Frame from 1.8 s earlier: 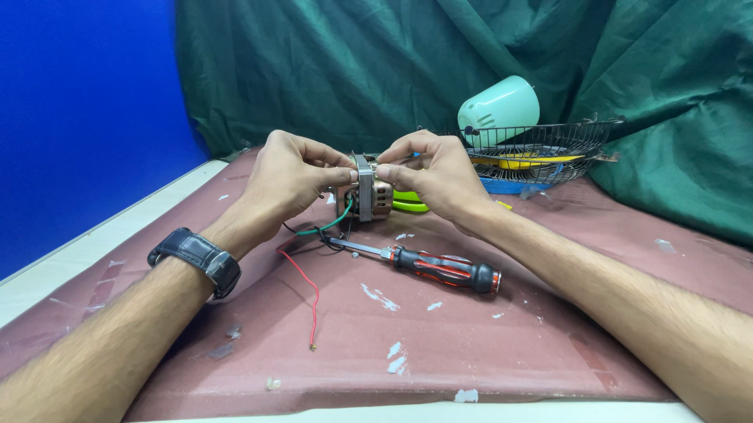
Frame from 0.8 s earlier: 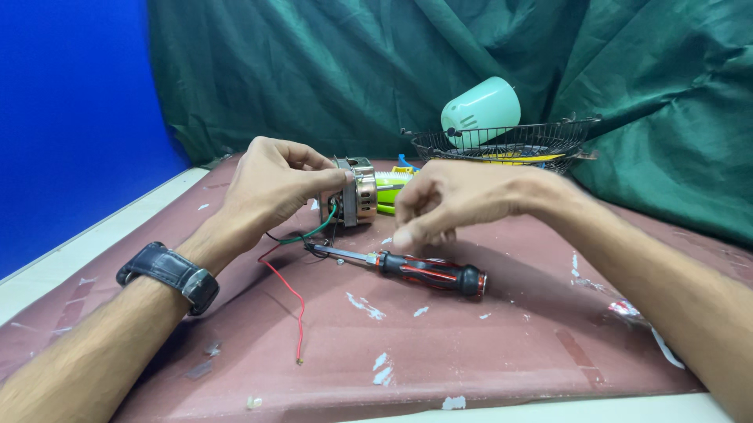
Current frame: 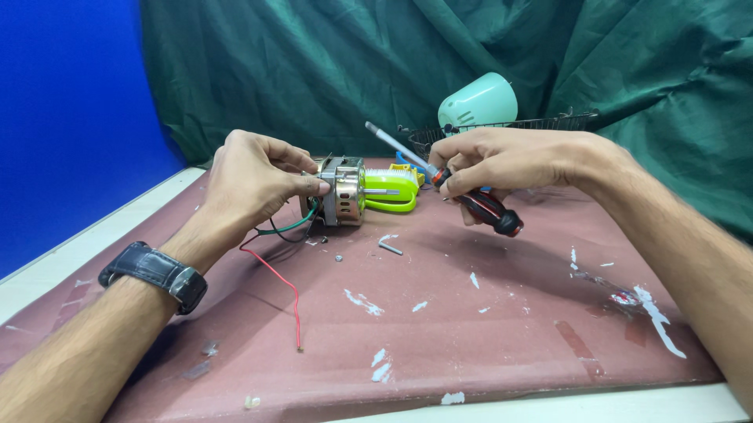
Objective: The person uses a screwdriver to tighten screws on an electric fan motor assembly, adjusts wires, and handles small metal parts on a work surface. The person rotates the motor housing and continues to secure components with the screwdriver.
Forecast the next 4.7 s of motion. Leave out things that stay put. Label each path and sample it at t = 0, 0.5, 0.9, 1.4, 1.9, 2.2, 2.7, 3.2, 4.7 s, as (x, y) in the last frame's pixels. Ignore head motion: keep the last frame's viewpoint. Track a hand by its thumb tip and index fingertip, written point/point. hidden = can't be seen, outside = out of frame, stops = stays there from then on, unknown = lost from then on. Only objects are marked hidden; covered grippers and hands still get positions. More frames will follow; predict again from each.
black and red screwdriver: (447, 183) (439, 176) (436, 178) (437, 180) (438, 172) (435, 169) stops
right hand: (439, 193)/(447, 194) (438, 194)/(427, 175) (434, 195)/(420, 180) (433, 188)/(430, 184) (442, 180)/(437, 171) (442, 192)/(452, 172) (443, 180)/(452, 171) (438, 172)/(442, 173) (433, 193)/(451, 155)

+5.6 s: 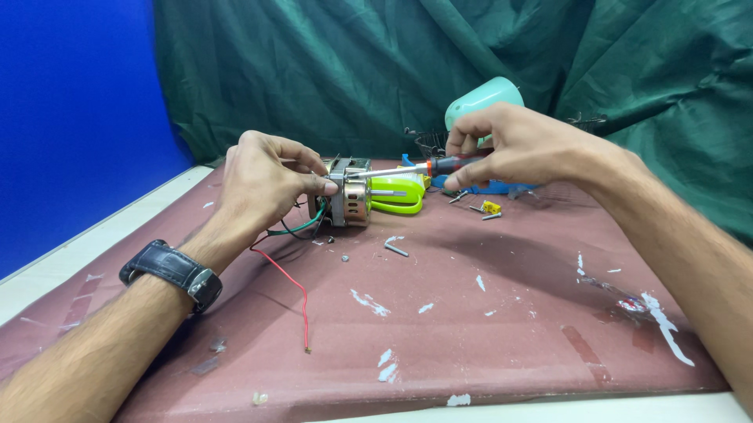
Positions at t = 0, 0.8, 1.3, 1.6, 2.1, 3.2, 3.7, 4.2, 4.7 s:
right hand: (456, 189)/(468, 168) (450, 168)/(466, 184) (448, 171)/(460, 186) (446, 173)/(461, 188) (445, 200)/(456, 166) (443, 201)/(456, 167) (447, 194)/(450, 176) (449, 194)/(465, 184) (445, 186)/(461, 184)

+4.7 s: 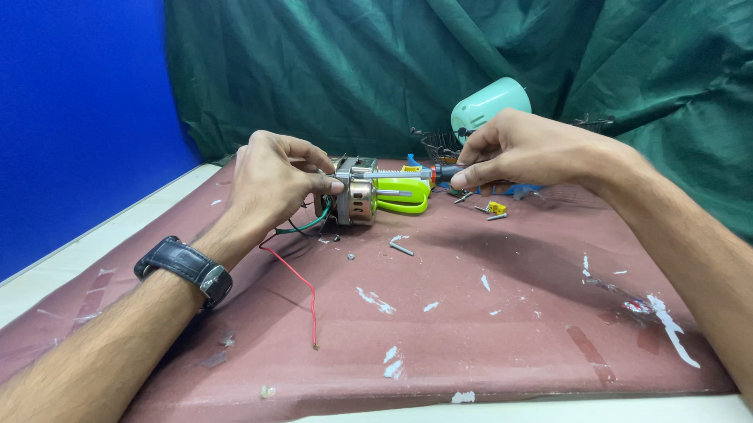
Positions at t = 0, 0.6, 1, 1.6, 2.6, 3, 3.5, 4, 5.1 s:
right hand: (451, 186)/(467, 184) (449, 175)/(464, 184) (452, 178)/(463, 192) (447, 202)/(461, 170) (452, 168)/(473, 184) (451, 180)/(464, 192) (448, 180)/(468, 196) (448, 181)/(469, 204) (456, 197)/(460, 181)

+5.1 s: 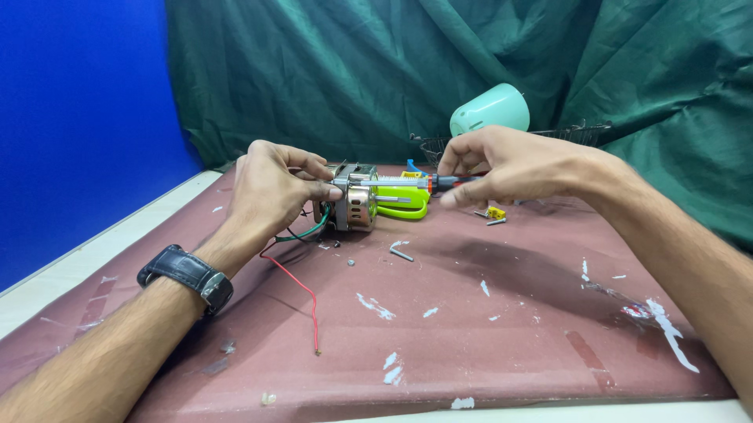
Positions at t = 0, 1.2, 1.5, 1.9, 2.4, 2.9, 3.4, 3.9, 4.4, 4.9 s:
black and red screwdriver: (441, 182) (439, 170) (437, 182) (432, 176) (437, 168) (435, 174) (437, 172) (435, 180) (436, 182) (458, 209)
right hand: (454, 204)/(458, 188) (442, 178)/(436, 160) (433, 182)/(445, 200) (424, 198)/(421, 168) (439, 186)/(434, 168) (430, 191)/(426, 164) (428, 188)/(422, 166) (423, 197)/(427, 175) (421, 198)/(429, 177) (447, 227)/(457, 227)

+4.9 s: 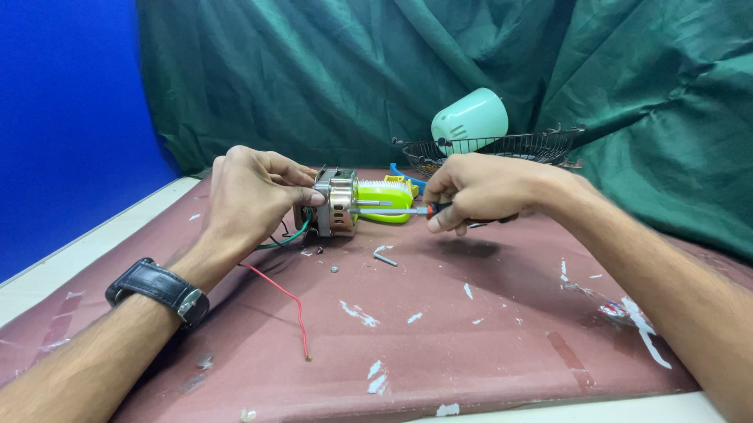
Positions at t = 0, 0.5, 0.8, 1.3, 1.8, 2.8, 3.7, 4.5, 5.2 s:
metal fan motor with wires: (327, 204) (327, 203) (326, 204) (325, 204) (334, 203) (333, 198) (340, 207) stops
black and red screwdriver: (439, 211) (455, 229) (462, 228) (467, 221) stops
long silver bolt: (385, 260) (385, 260) (385, 260) (385, 260) (385, 260) (385, 260) (385, 260) (387, 246) (367, 183)
small metal nut: (334, 269) (334, 269) (334, 269) (334, 269) (334, 269) (334, 269) (334, 269) (334, 269) (335, 188)
left hand: (313, 194)/(311, 176) (319, 197)/(307, 180) (325, 235)/(309, 181) (307, 240)/(310, 179) (305, 222)/(317, 170) (279, 184)/(309, 158) (296, 175)/(302, 155) (330, 257)/(317, 248) (326, 192)/(334, 180)
right hand: (429, 229)/(439, 229) (453, 251)/(441, 220) (468, 241)/(451, 219) (353, 238)/(348, 170) (345, 233)/(347, 166) (347, 196)/(339, 175) (362, 179)/(363, 186) (380, 239)/(379, 238) (381, 178)/(378, 178)

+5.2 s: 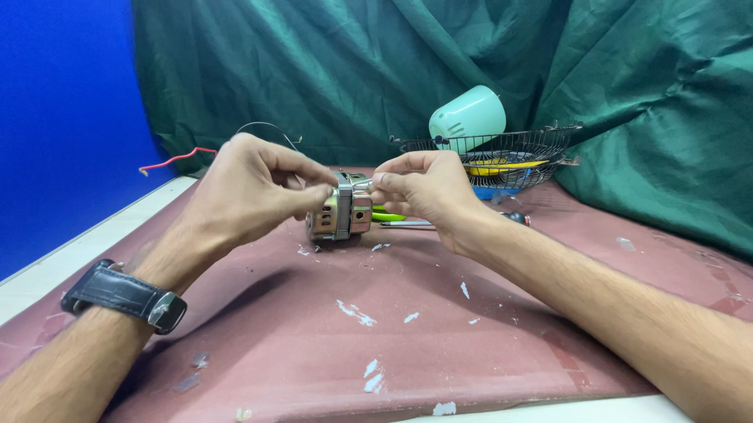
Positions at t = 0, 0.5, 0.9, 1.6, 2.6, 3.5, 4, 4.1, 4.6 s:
right hand: (377, 177)/(375, 177) (370, 186)/(372, 193) (374, 190)/(376, 182) (358, 186)/(354, 173) (357, 187)/(355, 175) (355, 188)/(355, 173) (358, 191)/(359, 178) (360, 190)/(360, 179) (438, 212)/(444, 208)

